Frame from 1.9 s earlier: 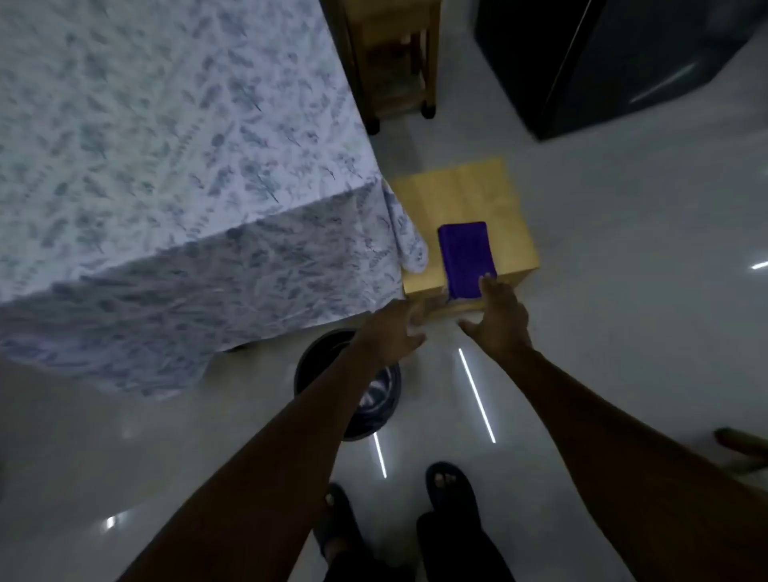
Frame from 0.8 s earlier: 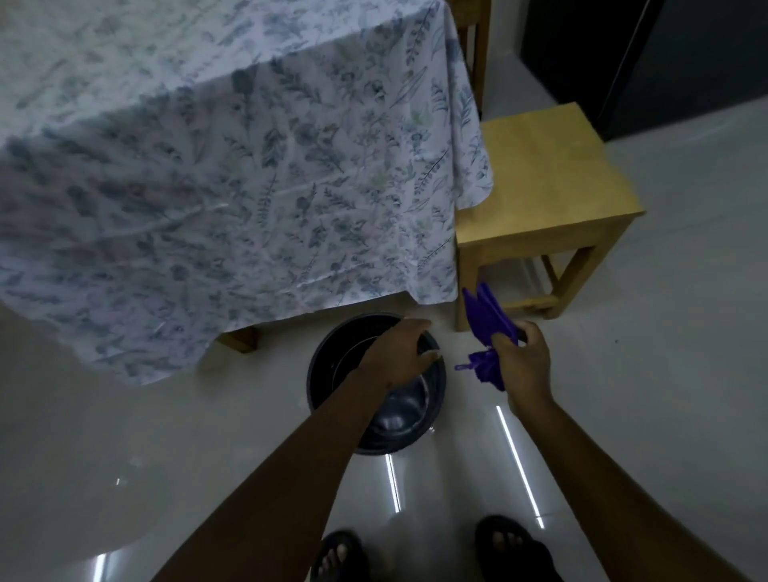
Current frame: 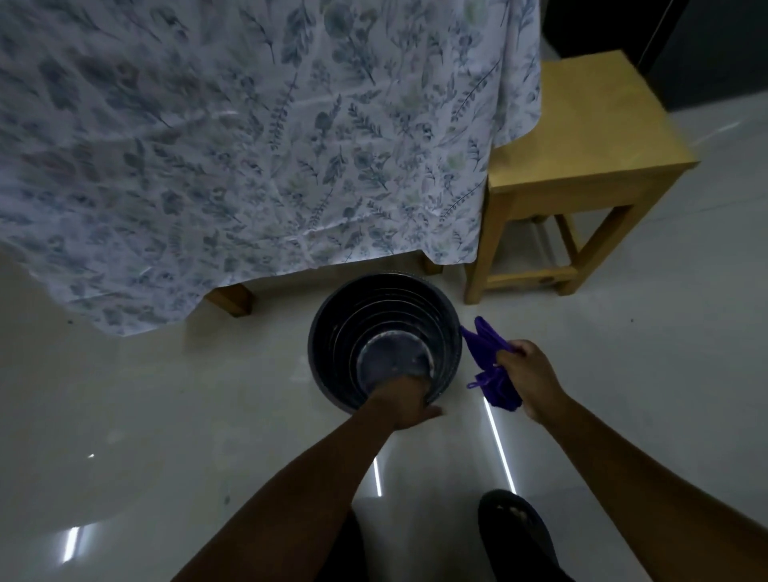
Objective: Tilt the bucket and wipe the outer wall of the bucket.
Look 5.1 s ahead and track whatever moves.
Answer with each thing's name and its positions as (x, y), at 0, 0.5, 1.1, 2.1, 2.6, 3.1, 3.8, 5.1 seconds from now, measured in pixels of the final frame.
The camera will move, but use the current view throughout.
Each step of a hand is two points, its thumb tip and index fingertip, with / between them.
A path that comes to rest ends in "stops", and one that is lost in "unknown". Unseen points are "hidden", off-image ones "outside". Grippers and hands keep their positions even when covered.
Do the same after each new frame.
purple rag: (493, 365) (440, 333) (438, 360) (423, 369) (433, 369) (450, 376) (417, 376) (426, 385)
black plastic bucket: (385, 344) (385, 348) (408, 392) (413, 394) (413, 394) (412, 397) (414, 400) (413, 390)
left hand: (438, 406)/(423, 387) (378, 330)/(372, 335) (372, 353)/(368, 358) (374, 340)/(372, 351) (373, 344)/(372, 354) (369, 348)/(367, 362) (374, 341)/(377, 356) (372, 333)/(370, 349)
right hand: (496, 360)/(496, 352) (446, 341)/(447, 321) (433, 358)/(440, 342) (421, 356)/(431, 333) (434, 357)/(443, 343) (425, 373)/(446, 357) (399, 370)/(402, 343) (404, 397)/(403, 366)

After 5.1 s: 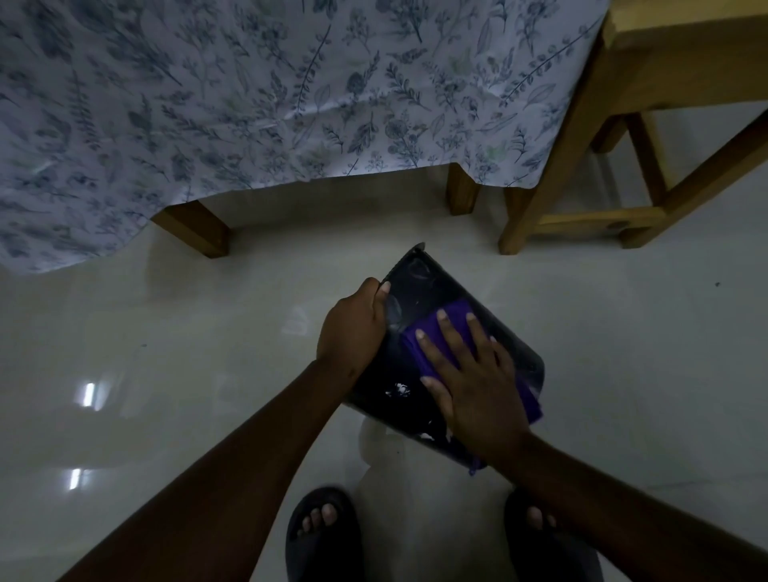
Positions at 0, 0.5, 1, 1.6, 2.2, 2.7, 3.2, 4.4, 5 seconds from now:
purple rag: (466, 365) (462, 368) (474, 366) (464, 331) (480, 358) (476, 371) (476, 380) (465, 347) (478, 386)
black plastic bucket: (434, 362) (423, 380) (432, 362) (429, 366) (433, 368) (438, 365) (441, 359) (424, 379) (423, 377)
left hand: (385, 283)/(380, 306) (392, 278)/(390, 297) (396, 272)/(392, 298) (399, 271)/(393, 298) (395, 279)/(390, 306) (398, 276)/(393, 302) (399, 272)/(395, 298) (373, 297)/(366, 326) (379, 293)/(369, 321)
right hand: (428, 378)/(428, 333) (429, 365)/(427, 324) (442, 365)/(436, 325) (465, 300)/(470, 277) (447, 353)/(454, 314) (434, 372)/(446, 327) (436, 396)/(442, 344) (458, 326)/(467, 298) (440, 383)/(444, 340)

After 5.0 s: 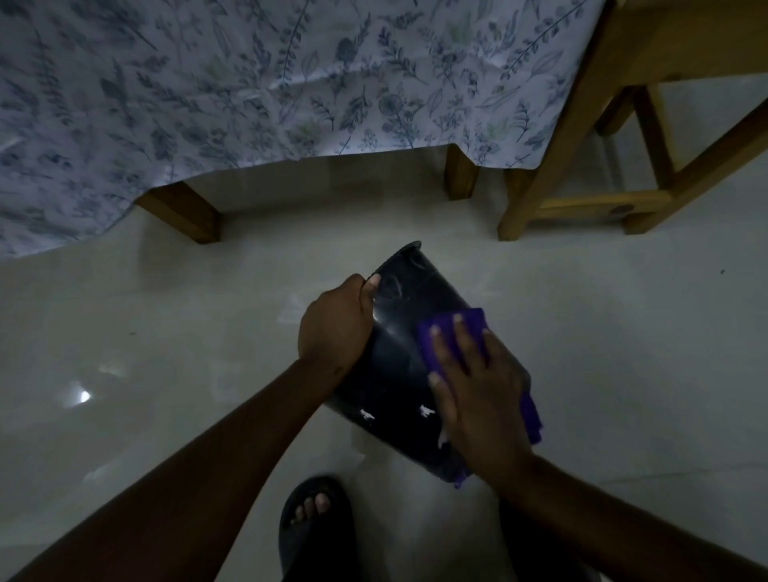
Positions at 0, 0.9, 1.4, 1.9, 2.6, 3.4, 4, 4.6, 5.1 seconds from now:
purple rag: (474, 374) (466, 345) (462, 374) (460, 381) (476, 321) (472, 321) (476, 319) (451, 380) (464, 351)
black plastic bucket: (418, 365) (418, 366) (419, 365) (422, 360) (432, 340) (431, 346) (436, 349) (421, 383) (418, 385)
left hand: (372, 278)/(361, 307) (369, 277)/(360, 307) (370, 273)/(361, 304) (376, 267)/(368, 296) (375, 274)/(371, 298) (386, 261)/(378, 291) (399, 254)/(392, 286) (396, 286)/(386, 302) (407, 276)/(398, 293)
right hand: (435, 372)/(439, 327) (434, 342)/(454, 302) (418, 370)/(429, 321) (412, 389)/(417, 338) (472, 296)/(479, 266) (444, 306)/(451, 268) (453, 298)/(461, 265) (412, 403)/(402, 352) (445, 333)/(450, 295)

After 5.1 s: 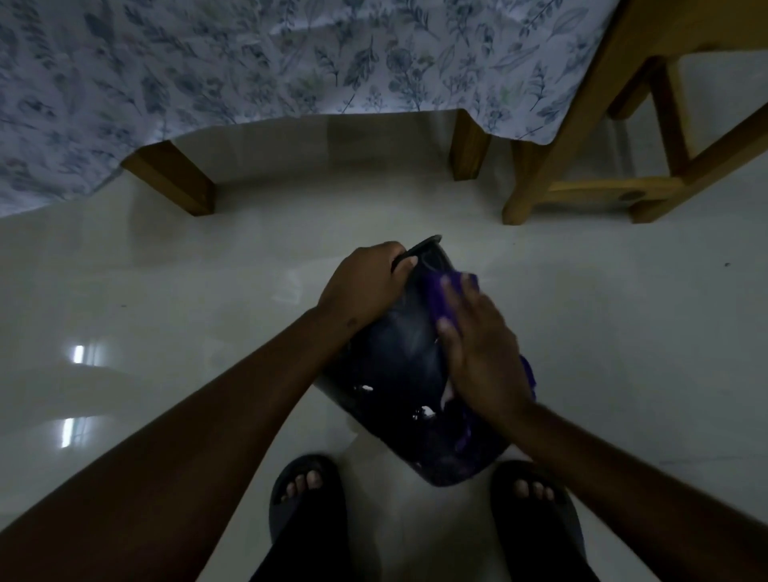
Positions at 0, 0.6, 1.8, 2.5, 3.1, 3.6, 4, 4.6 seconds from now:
purple rag: (466, 334) (477, 344) (477, 327) (462, 370) (478, 353) (480, 365) (467, 375) (485, 324)
black plastic bucket: (418, 366) (420, 360) (421, 350) (426, 349) (443, 338) (446, 335) stops
left hand: (410, 254)/(400, 271) (406, 253)/(398, 272) (391, 250)/(384, 273) (400, 246)/(391, 271) (420, 238)/(408, 267) (425, 233)/(412, 259) (419, 236)/(408, 264) (416, 239)/(406, 267)
right hand: (447, 314)/(454, 275) (433, 347)/(434, 305) (458, 304)/(465, 273) (412, 381)/(414, 328) (433, 364)/(437, 314) (434, 370)/(434, 320) (428, 397)/(409, 351) (448, 315)/(446, 274)

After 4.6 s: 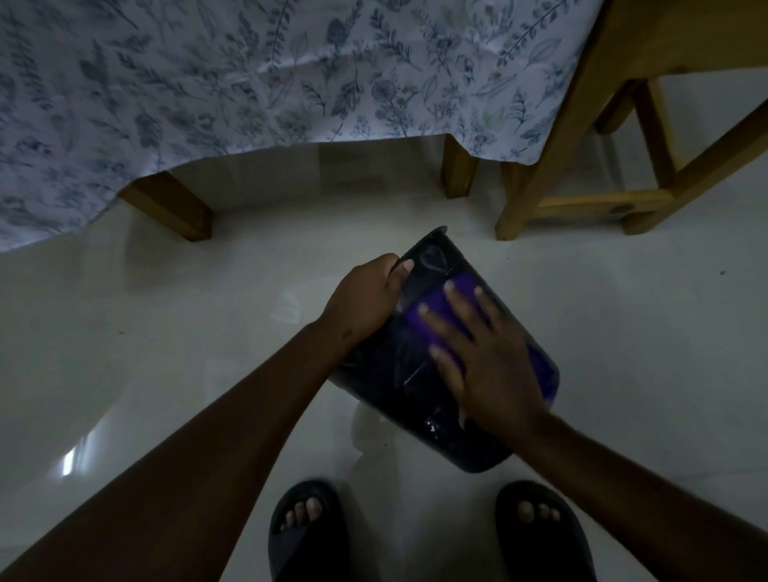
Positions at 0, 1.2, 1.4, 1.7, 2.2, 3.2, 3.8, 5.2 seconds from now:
purple rag: (478, 343) (487, 325) (498, 337) (511, 319) (499, 304) (489, 337) (507, 321) (501, 321)
black plastic bucket: (442, 353) (434, 353) (434, 350) (452, 326) (449, 321) (428, 350) (437, 340) (442, 334)
left hand: (406, 260)/(397, 289) (392, 269)/(383, 299) (396, 259)/(387, 292) (406, 262)/(403, 277) (406, 239)/(405, 269) (389, 255)/(383, 290) (406, 264)/(401, 276) (414, 241)/(404, 265)
right hand: (440, 335)/(437, 294) (467, 299)/(474, 271) (457, 334)/(462, 295) (469, 312)/(473, 271) (467, 285)/(466, 252) (455, 303)/(473, 275) (481, 293)/(485, 265) (472, 293)/(475, 264)

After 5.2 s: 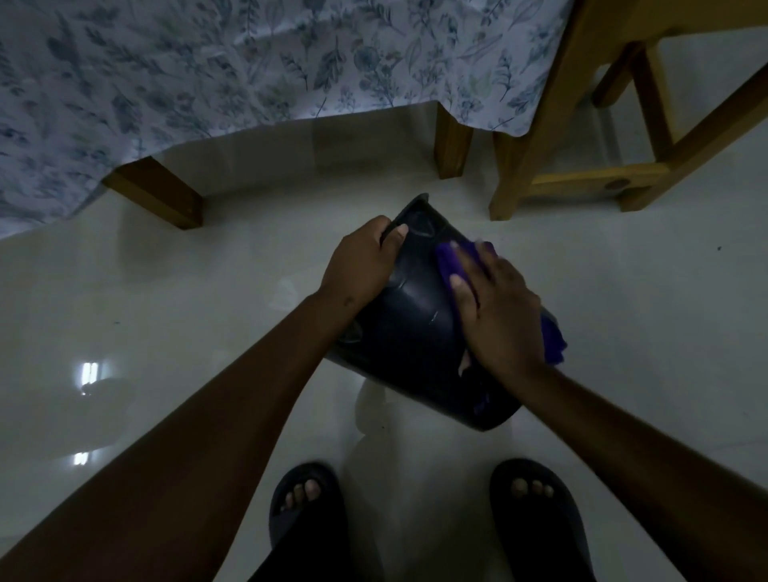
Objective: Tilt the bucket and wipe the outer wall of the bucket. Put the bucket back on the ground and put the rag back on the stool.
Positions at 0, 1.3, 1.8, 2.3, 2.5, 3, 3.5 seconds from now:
purple rag: (492, 302) (486, 286) (475, 295) (448, 332) (454, 327) (492, 344) (536, 300)
black plastic bucket: (432, 317) (444, 298) (428, 310) (414, 311) (347, 269) (354, 268) (350, 290)
left hand: (402, 223)/(393, 247) (378, 260)/(384, 271) (380, 241)/(380, 268) (366, 245)/(363, 265) (366, 273)/(354, 261) (380, 375)/(391, 361) (433, 311)/(426, 285)
right hand: (462, 275)/(465, 245) (469, 248)/(480, 216) (455, 276)/(452, 242) (430, 358)/(397, 307) (459, 304)/(453, 238) (499, 323)/(509, 249) (547, 280)/(568, 184)

